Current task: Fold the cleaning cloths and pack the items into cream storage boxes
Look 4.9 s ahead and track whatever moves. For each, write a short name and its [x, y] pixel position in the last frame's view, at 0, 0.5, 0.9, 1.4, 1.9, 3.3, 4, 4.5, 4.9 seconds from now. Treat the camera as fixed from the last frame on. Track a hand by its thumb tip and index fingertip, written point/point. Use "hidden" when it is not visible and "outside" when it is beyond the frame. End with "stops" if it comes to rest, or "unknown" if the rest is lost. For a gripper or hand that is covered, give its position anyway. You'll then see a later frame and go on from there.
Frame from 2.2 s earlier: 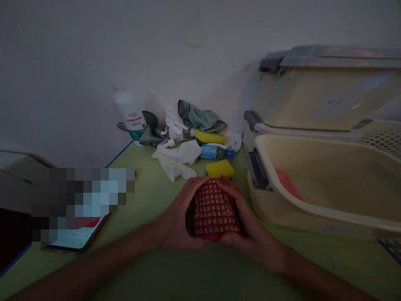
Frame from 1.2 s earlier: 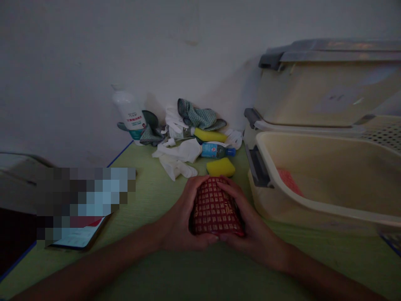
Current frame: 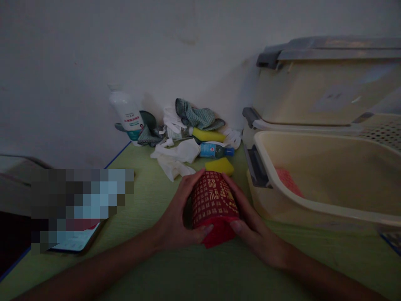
red patterned round container: [214, 207] [218, 213] [218, 216] [214, 203] [208, 198] [205, 197] [204, 191] stops
left hand: [213, 226]/[206, 171] [213, 244]/[214, 180] [213, 249]/[214, 180] [201, 225]/[215, 239] [193, 226]/[208, 186] [187, 212]/[197, 188] [187, 203]/[196, 193] [188, 203]/[199, 186] [193, 205]/[198, 191]
right hand: [230, 221]/[223, 173] [234, 259]/[221, 178] [223, 263]/[222, 179] [216, 253]/[231, 197] [219, 218]/[217, 190] [221, 219]/[214, 195] [223, 212]/[213, 196] [220, 214]/[210, 188] [220, 212]/[208, 191]

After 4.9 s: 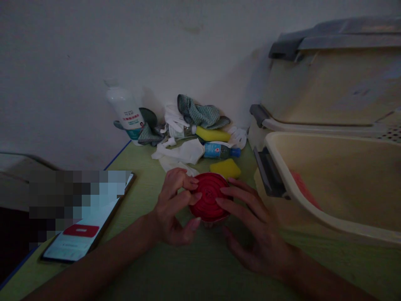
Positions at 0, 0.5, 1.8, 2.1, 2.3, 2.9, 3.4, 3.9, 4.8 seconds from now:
red patterned round container: [210, 200] [210, 202] [210, 200] [210, 203] [210, 204] [210, 197] [209, 198] [209, 199] [362, 137]
left hand: [200, 218]/[205, 201] [193, 221]/[203, 200] [196, 220]/[207, 203] [196, 219]/[207, 205] [195, 217]/[203, 191] [207, 210]/[202, 173] [203, 204]/[192, 182] [201, 225]/[201, 167] [344, 162]/[389, 95]
right hand: [228, 222]/[216, 202] [229, 224]/[220, 204] [227, 222]/[217, 205] [227, 222]/[217, 206] [227, 221]/[225, 196] [218, 224]/[219, 178] [223, 219]/[224, 177] [229, 212]/[225, 182] [218, 245]/[216, 239]

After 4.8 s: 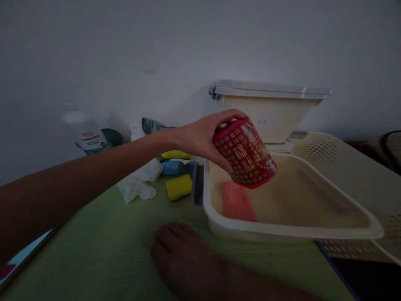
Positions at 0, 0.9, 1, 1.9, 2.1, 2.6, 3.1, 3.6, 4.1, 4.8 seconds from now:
red patterned round container: [245, 153] [268, 196] [269, 195] [268, 189] stops
white rubber glove: [138, 181] [138, 181] [138, 181] [138, 181] [138, 181] [138, 181] [132, 177] [140, 182] [151, 176] [149, 179]
left hand: [231, 172]/[253, 126] [253, 197]/[294, 178] [258, 200]/[289, 177] [197, 135]/[218, 106] [159, 168]/[176, 137] [162, 222]/[170, 195] [153, 211]/[160, 193] [137, 198]/[137, 202] [149, 208]/[156, 185] [146, 206]/[157, 198]
right hand: [159, 264]/[158, 257] [153, 265]/[156, 257] [153, 266]/[157, 258] [162, 260]/[158, 257] [162, 258]/[157, 257] [161, 258]/[156, 255] [162, 255]/[153, 254] [162, 251]/[152, 250] [164, 248]/[155, 242] [159, 257]/[156, 253]

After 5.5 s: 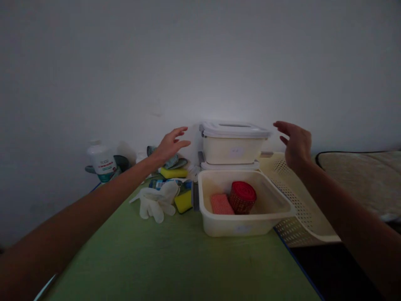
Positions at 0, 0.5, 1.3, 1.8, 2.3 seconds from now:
white box lid with grey handle: [235, 127] [236, 127] [238, 123] [245, 129] [251, 158]
left hand: [190, 141]/[190, 129] [210, 127]/[206, 125] [210, 126]/[206, 121] [209, 142]/[205, 125] [208, 181]/[205, 155]
right hand: [285, 124]/[273, 124] [271, 127]/[267, 129] [276, 125]/[273, 124] [296, 138]/[293, 131] [312, 175]/[310, 163]

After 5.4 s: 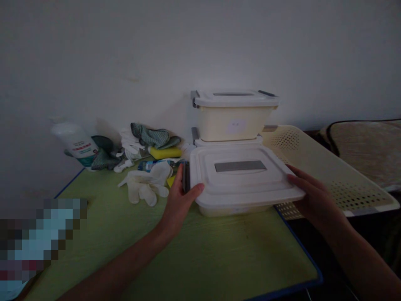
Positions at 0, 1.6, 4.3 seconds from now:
left hand: [198, 179]/[185, 159] [203, 181]/[173, 150] [200, 138]/[196, 129]

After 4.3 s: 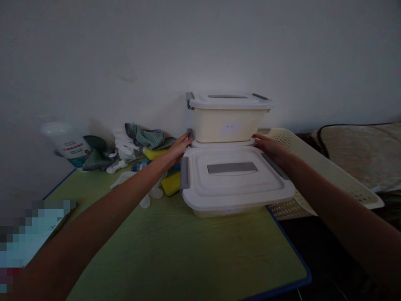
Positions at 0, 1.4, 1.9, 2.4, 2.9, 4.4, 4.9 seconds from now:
white box lid with grey handle: [233, 172] [233, 172] [233, 172] [233, 172] [233, 184] [220, 145] [221, 143]
cream storage box with grey latches: [231, 211] [231, 211] [231, 211] [231, 211] [228, 199] [217, 156] [218, 155]
cream lidded storage box with label: [222, 145] [239, 122] [253, 168] [259, 176] [247, 158] [225, 121] [226, 122]
tall cream lidded storage box with label: [227, 120] [259, 27] [296, 31] [309, 37] [276, 48] [236, 59] [237, 68]
left hand: [195, 139]/[191, 130] [189, 92]/[192, 82] [182, 122]/[193, 112] [191, 132]/[195, 114] [187, 123]/[195, 108] [191, 98]/[194, 93] [196, 91]/[194, 91]
right hand: [253, 139]/[249, 136] [301, 92]/[301, 88] unknown

